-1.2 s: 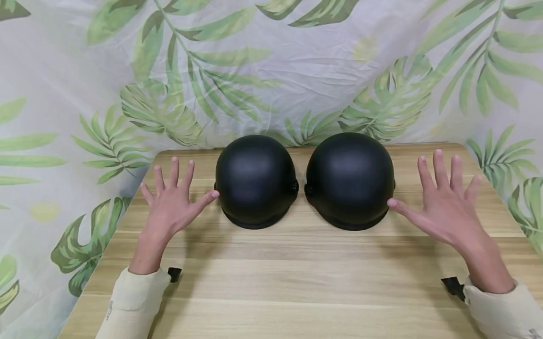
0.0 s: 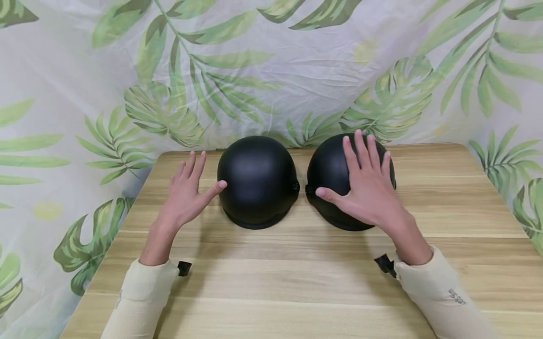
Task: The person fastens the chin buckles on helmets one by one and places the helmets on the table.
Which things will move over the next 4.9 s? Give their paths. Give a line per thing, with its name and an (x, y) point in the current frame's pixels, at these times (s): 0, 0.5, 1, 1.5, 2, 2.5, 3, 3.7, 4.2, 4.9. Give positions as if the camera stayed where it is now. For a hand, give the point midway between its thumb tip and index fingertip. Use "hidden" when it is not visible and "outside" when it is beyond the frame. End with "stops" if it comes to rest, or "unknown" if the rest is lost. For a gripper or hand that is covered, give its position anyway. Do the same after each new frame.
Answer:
black helmet: (257, 182) (257, 182) (257, 182) (257, 182) (257, 182) (254, 182) (249, 182) (247, 180) (244, 178) (243, 179)
right hand: (321, 163) (301, 161) (277, 161) (273, 162) (273, 165) (266, 167) (262, 168) stops

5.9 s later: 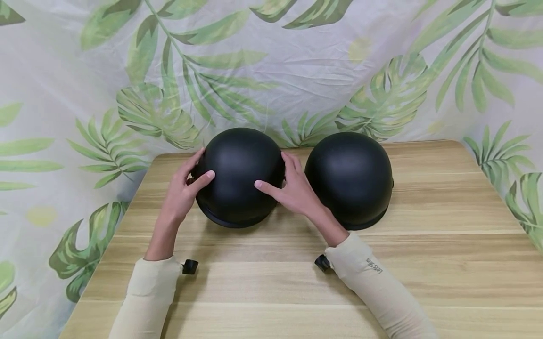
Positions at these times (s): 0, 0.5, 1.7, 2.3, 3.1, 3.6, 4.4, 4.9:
left hand: (200, 159) (195, 157) (191, 155) (191, 155) (190, 151) (192, 152) (210, 160) (223, 167)

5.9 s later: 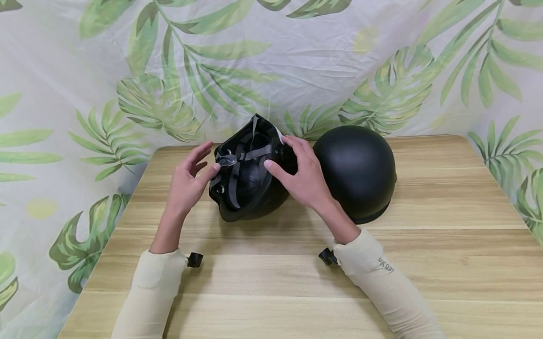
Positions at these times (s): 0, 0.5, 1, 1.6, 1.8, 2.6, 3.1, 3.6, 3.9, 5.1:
left hand: (207, 154) (208, 161) (198, 158) (196, 159) (196, 159) (196, 161) (195, 161) (187, 162) (183, 163) (188, 170)
right hand: (265, 150) (271, 146) (273, 156) (274, 163) (273, 164) (275, 168) (276, 165) (252, 157) (236, 156) (228, 169)

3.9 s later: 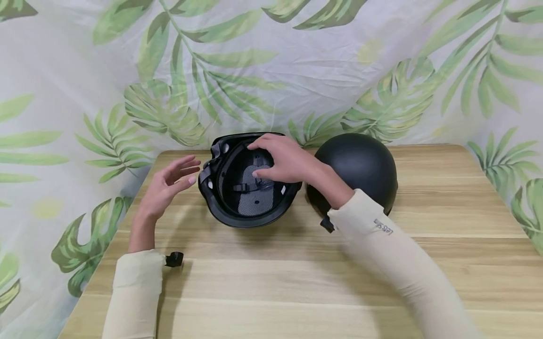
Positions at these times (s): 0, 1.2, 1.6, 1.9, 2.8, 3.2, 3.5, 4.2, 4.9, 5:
left hand: (188, 168) (192, 174) (194, 174) (191, 173) (194, 168) (196, 169) (191, 165) (171, 152) (168, 149) (168, 148)
right hand: (241, 162) (232, 174) (234, 175) (232, 176) (229, 186) (229, 189) (232, 192) (228, 185) (232, 167) (235, 164)

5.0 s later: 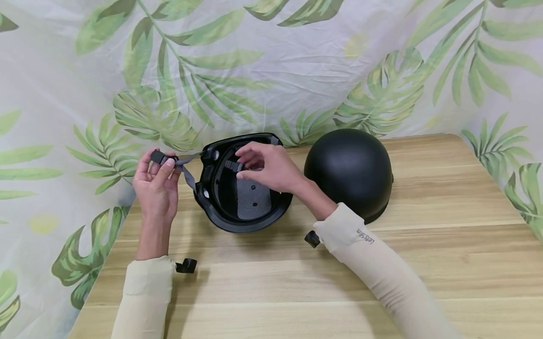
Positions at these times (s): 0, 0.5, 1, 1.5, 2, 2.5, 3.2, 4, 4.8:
left hand: (159, 155) (164, 151) (173, 148) (179, 139) (204, 147) (225, 163) (229, 168) stops
right hand: (228, 167) (238, 158) (252, 149) (254, 156) (256, 164) (251, 169) (254, 167) (254, 173) (248, 169)

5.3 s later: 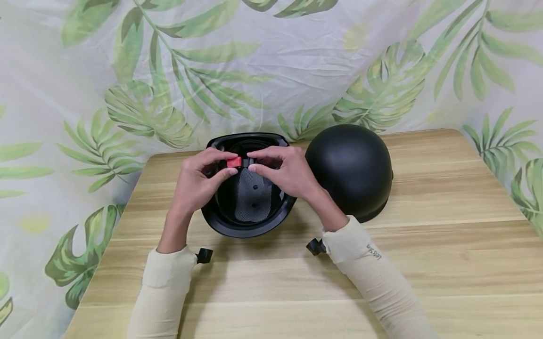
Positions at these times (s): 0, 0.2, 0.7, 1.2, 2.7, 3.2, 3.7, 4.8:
left hand: (228, 165) (228, 166) (225, 164) (224, 168) (228, 173) (227, 173) (226, 172) (202, 161)
right hand: (241, 162) (241, 162) (242, 163) (243, 165) (239, 172) (240, 171) (242, 169) (270, 156)

